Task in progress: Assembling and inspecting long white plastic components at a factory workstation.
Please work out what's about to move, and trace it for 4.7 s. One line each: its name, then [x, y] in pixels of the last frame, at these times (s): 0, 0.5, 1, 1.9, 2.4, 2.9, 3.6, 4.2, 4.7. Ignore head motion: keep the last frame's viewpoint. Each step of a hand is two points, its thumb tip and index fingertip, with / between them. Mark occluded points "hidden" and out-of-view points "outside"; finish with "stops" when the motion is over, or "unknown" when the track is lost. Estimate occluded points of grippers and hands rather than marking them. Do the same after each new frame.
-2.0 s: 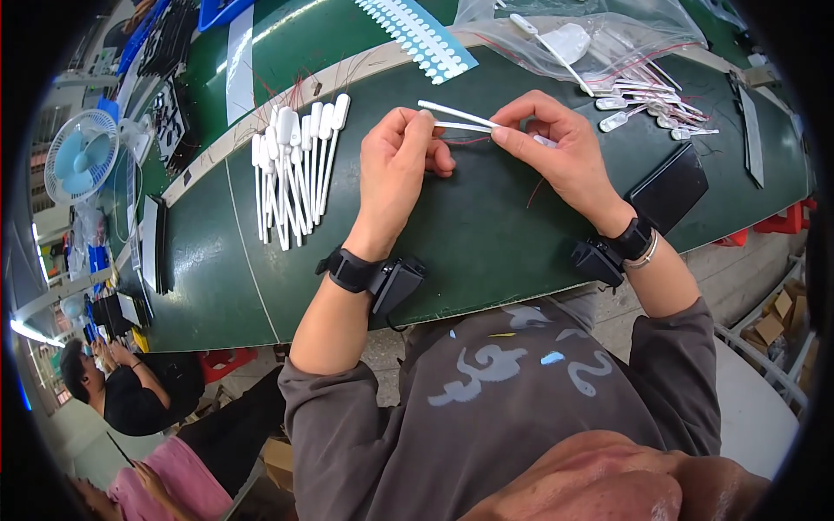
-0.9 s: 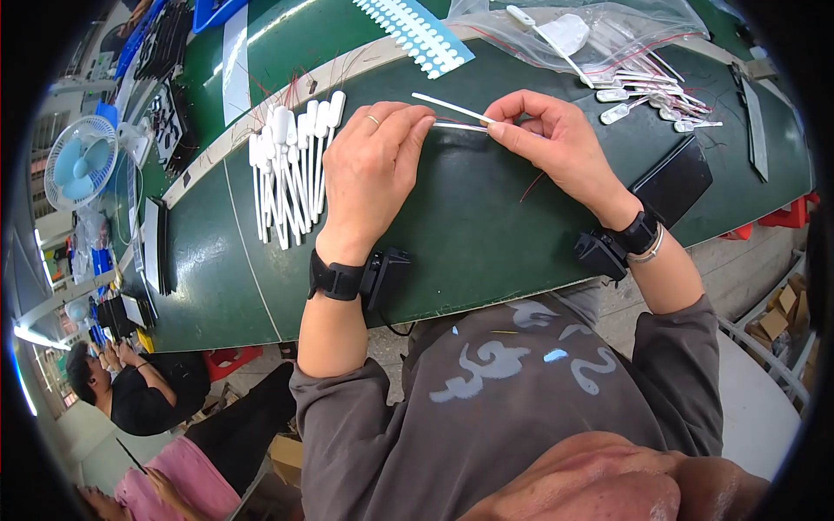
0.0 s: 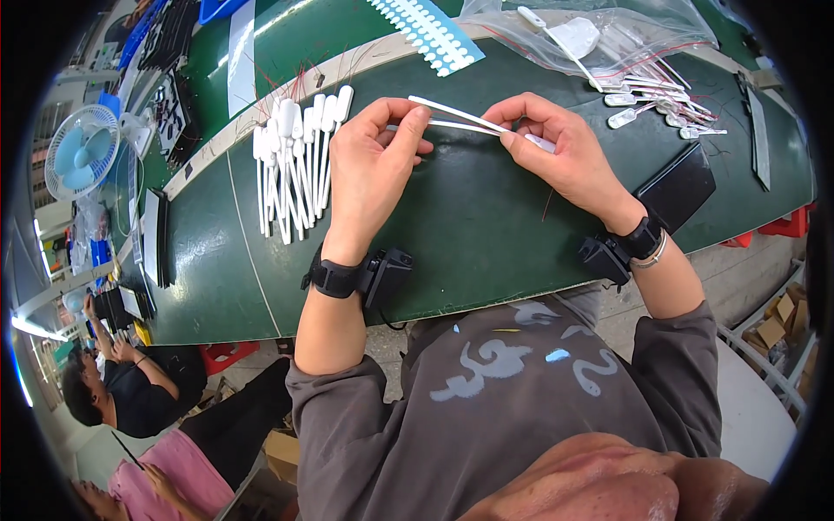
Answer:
long white plastic component with red wire: [485, 125] [485, 123] [486, 129] [486, 124] [488, 147] [524, 87] [546, 75] [548, 71] [518, 96]
left hand: [424, 112]/[425, 114] [424, 114]/[424, 116] [428, 127]/[425, 131] [424, 114]/[420, 110] [415, 105]/[410, 95] [467, 128]/[480, 136] [479, 135]/[504, 165] [480, 140]/[501, 169] [466, 131]/[471, 129]
right hand: [506, 138]/[493, 124] [504, 135]/[487, 122] [506, 143]/[479, 123] [504, 135]/[481, 119] [502, 143]/[473, 139] [536, 90]/[506, 84] [553, 76]/[529, 74] [553, 74]/[530, 74] [522, 107]/[513, 99]

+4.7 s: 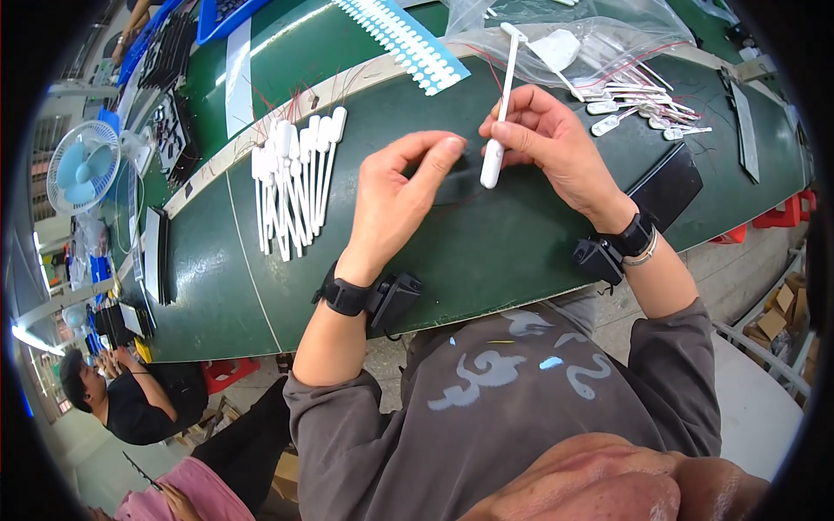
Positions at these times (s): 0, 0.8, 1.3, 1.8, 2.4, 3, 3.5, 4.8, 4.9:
long white plastic component with red wire: [503, 111] [473, 159] [478, 148] [480, 128] [489, 124] [471, 142] [471, 141] [490, 121] [490, 121]
left hand: [454, 146]/[460, 144] [419, 119]/[436, 115] [414, 127]/[408, 164] [406, 119]/[413, 167] [433, 131]/[435, 125] [434, 137]/[417, 145] [425, 122]/[432, 138] [450, 149]/[447, 136] [452, 152]/[449, 139]
right hand: [506, 121]/[498, 114] [482, 180]/[479, 172] [485, 167]/[481, 161] [488, 147]/[482, 148] [494, 132]/[485, 136] [486, 146]/[482, 147] [483, 147]/[480, 149] [497, 131]/[498, 127] [496, 131]/[498, 127]

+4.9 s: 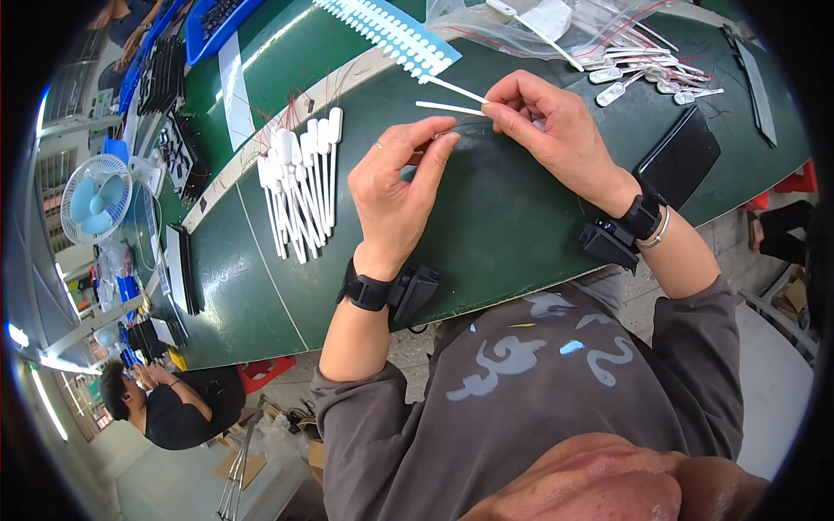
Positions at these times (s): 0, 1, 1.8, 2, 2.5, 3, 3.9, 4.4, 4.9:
long white plastic component with red wire: [485, 104] [473, 127] [474, 129] [474, 130] [473, 132] [472, 131] [474, 126] stops
left hand: [449, 142]/[444, 129] [424, 130]/[414, 127] [433, 139]/[427, 136] [435, 137]/[430, 135] [429, 130]/[417, 123] [422, 126]/[413, 109] [423, 126]/[406, 95] [440, 134]/[431, 112] [413, 125]/[408, 108]
right hand: [493, 114]/[495, 109] [500, 138]/[482, 125] [485, 137]/[490, 132] [484, 140]/[492, 133] [483, 142]/[489, 133] [482, 137]/[485, 137] [485, 133]/[484, 131] stops

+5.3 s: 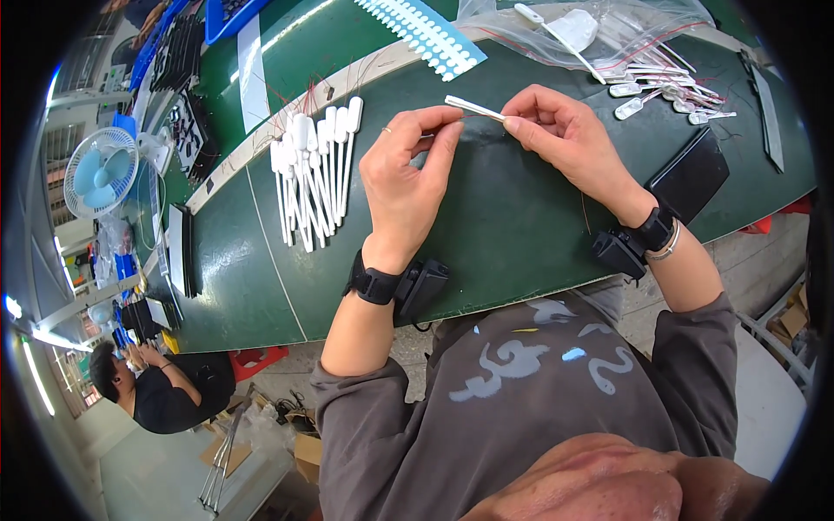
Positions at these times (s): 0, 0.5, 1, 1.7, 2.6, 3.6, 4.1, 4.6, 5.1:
long white plastic component with red wire: [502, 119] [499, 124] [500, 126] [498, 129] [496, 133] [495, 135] [499, 141] [496, 133] [490, 125]
left hand: [452, 132]/[451, 111] [454, 131]/[447, 127] [456, 133]/[449, 127] [447, 131]/[439, 125] [450, 131]/[443, 132] [437, 129]/[439, 115] [427, 121]/[426, 106] [430, 114]/[434, 109] [462, 116]/[473, 123]
right hand: [509, 126]/[507, 125] [508, 131]/[507, 130] [509, 135]/[513, 130] [507, 135]/[509, 131] [507, 140]/[508, 132] [506, 143]/[502, 134] [508, 132]/[493, 150] [506, 128]/[497, 152] [505, 125]/[497, 134]

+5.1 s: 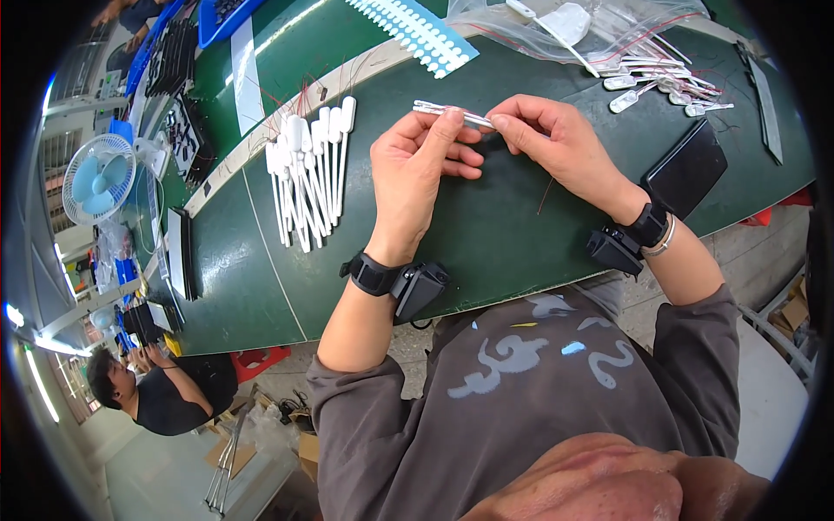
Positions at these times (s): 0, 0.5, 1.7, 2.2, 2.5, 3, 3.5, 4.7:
left hand: [454, 113]/[465, 120] [453, 117]/[466, 122] [459, 118]/[468, 125] [477, 130]/[485, 130] [474, 132]/[481, 130] [473, 135]/[477, 128] [469, 130]/[480, 118] [465, 128]/[472, 118]
right hand: [498, 121]/[490, 130] [499, 125]/[496, 128] [498, 133]/[500, 140] [496, 133]/[501, 141] [494, 140]/[492, 141] [495, 145]/[489, 142] [497, 137]/[492, 135] [497, 136]/[485, 137]

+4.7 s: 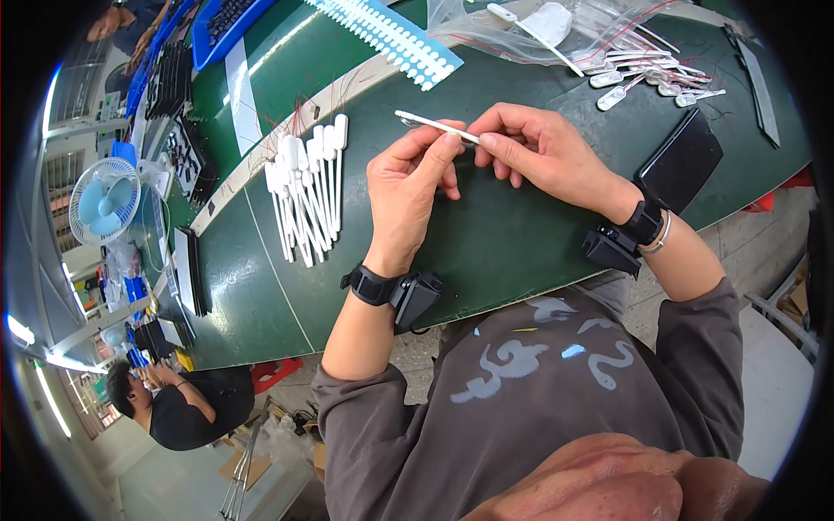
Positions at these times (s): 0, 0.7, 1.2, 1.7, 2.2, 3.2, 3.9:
long white plastic component with red wire: [469, 138] [469, 134] [462, 131] [465, 139] [453, 131] [448, 136] [445, 137]
left hand: [453, 138]/[460, 127] [456, 142]/[458, 122] [442, 134]/[448, 122] [449, 136]/[459, 127] [446, 134]/[453, 120] [474, 147]/[479, 134] [476, 147]/[476, 138]
right hand: [485, 144]/[474, 146] [486, 143]/[472, 133] [486, 131]/[467, 132] [488, 138]/[480, 170] [488, 135]/[472, 157] [490, 135]/[471, 138] [489, 138]/[469, 132]

